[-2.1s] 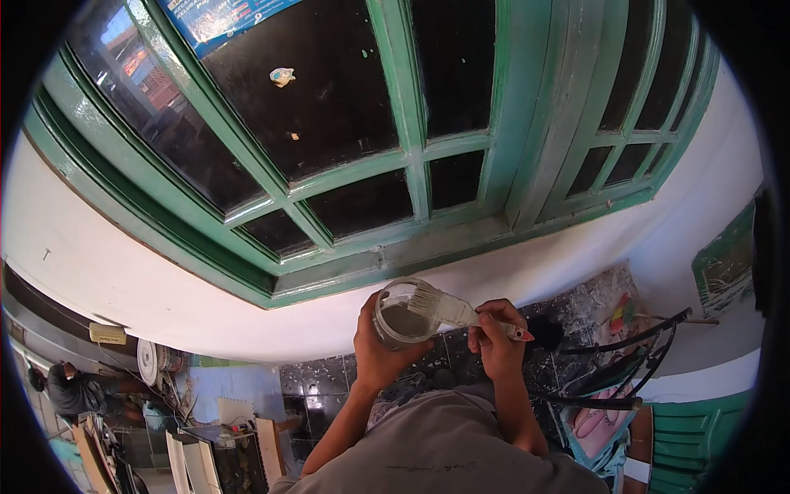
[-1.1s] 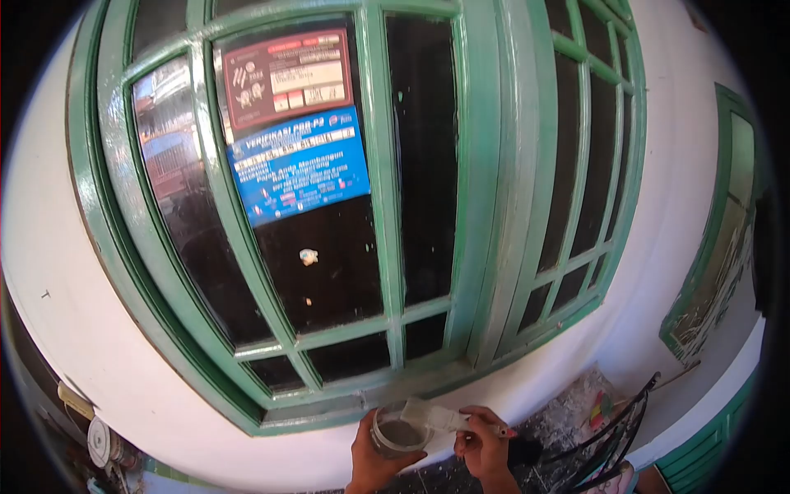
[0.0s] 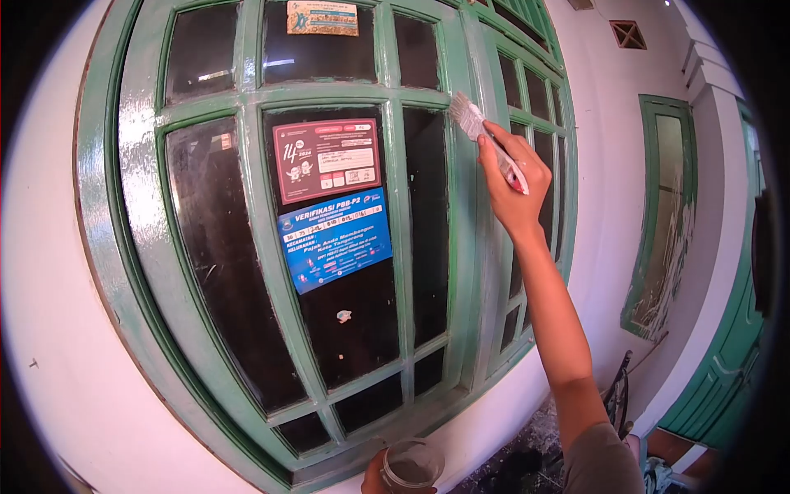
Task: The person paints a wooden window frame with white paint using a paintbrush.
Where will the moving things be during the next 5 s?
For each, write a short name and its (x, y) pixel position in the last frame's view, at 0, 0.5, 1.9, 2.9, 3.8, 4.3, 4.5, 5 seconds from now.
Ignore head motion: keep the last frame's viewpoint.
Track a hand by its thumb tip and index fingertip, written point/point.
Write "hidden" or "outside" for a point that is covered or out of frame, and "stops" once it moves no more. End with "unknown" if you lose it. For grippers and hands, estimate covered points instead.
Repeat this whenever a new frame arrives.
clear plastic paint cup: (412, 466) (408, 472) (393, 481) (387, 481) stops
paintbrush with red-tipped handle: (486, 137) (475, 141) (477, 169) (472, 142) (467, 163) (465, 318) (468, 289) (462, 273)
left hand: (432, 488)/(386, 448) outside/(381, 452) outside/(370, 461) outside/(362, 463) stops
right hand: (484, 141)/(488, 125) (473, 142)/(475, 126) (469, 161)/(472, 153) (465, 136)/(468, 144) (458, 162)/(460, 160) (462, 315)/(461, 310) (465, 287)/(464, 286) (458, 276)/(458, 268)

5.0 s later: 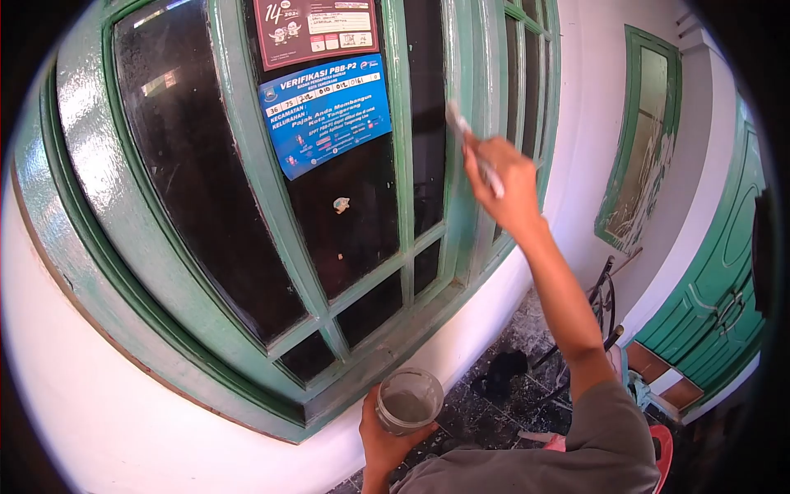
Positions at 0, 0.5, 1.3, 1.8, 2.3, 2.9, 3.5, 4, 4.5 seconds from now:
paintbrush with red-tipped handle: (473, 148) (469, 189) (489, 187) (485, 13) (483, 64) (482, 98) (481, 127) (479, 147) (476, 172)
right hand: (469, 152)/(468, 144) (465, 185)/(462, 181) (485, 186)/(485, 175) (481, 23)/(477, 4) (485, 78)/(476, 58) (485, 112)/(476, 93) (483, 140)/(475, 123) (480, 161)/(473, 146) (476, 187)/(470, 170)

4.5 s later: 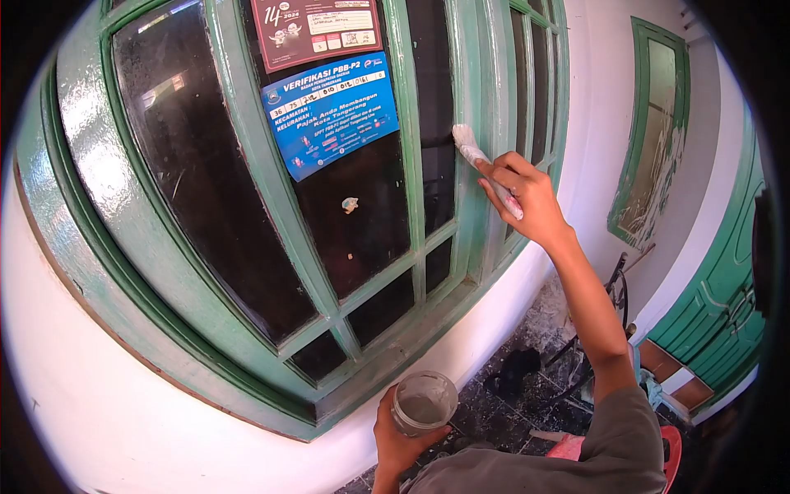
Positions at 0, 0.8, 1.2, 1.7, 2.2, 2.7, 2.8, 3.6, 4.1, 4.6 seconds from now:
clear plastic paint cup: (423, 403) (425, 402) (425, 403) (425, 404) (435, 398) (465, 364) (467, 362) (476, 361) stops
paintbrush with red-tipped handle: (485, 169) (481, 215) (478, 233) (478, 244) (517, 220) (535, 55) (534, 35) (511, 136) (501, 237) (531, 45)
left hand: (448, 429)/(398, 388) (449, 426)/(399, 386) (450, 428)/(399, 387) (450, 428)/(398, 388) (460, 418)/(411, 382) (493, 379)/(441, 351) (496, 377)/(443, 349) (505, 377)/(450, 349) (511, 383)/(456, 355) (512, 377)/(455, 351)
right hand: (486, 184)/(480, 167) (482, 229)/(476, 213) (479, 247)/(474, 232) (482, 258)/(475, 244) (518, 219)/(515, 211) (549, 53)/(539, 45) (546, 32)/(536, 24) (516, 133)/(509, 128) (504, 235)/(500, 229) (529, 43)/(525, 35)

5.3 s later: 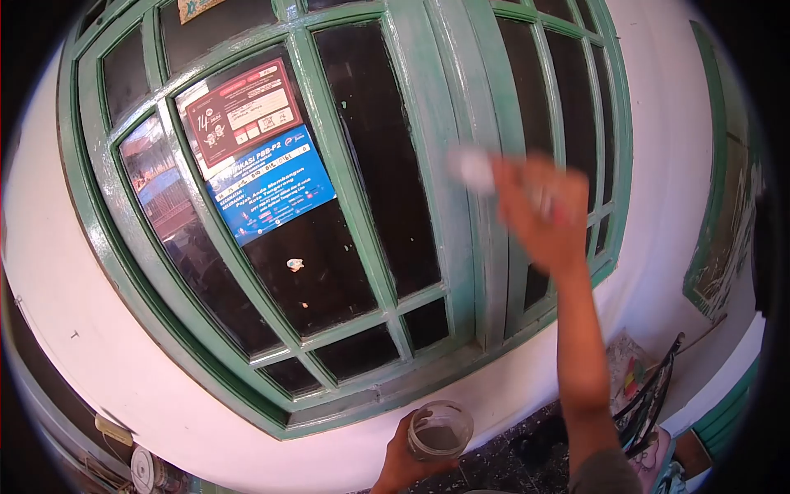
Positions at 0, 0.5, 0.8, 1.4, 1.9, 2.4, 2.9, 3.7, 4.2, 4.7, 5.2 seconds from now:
clear plastic paint cup: (439, 431) (435, 429) (433, 428) (430, 428) (430, 439) (420, 435) (421, 438) (419, 437) (419, 441) (417, 444) (403, 449)
paintbrush with red-tipped handle: (504, 184) (482, 275) (496, 280) (472, 234) (491, 236) (477, 277) (481, 355) (480, 357) (488, 302) (481, 359) (481, 334)
right hand: (498, 171)/(491, 165) (484, 274)/(481, 266) (495, 277)/(492, 270) (478, 240)/(474, 232) (486, 228)/(480, 221) (478, 278)/(479, 267) (481, 349)/(478, 345) (485, 353)/(482, 349) (493, 299)/(487, 289) (485, 355)/(480, 352) (482, 323)/(477, 323)

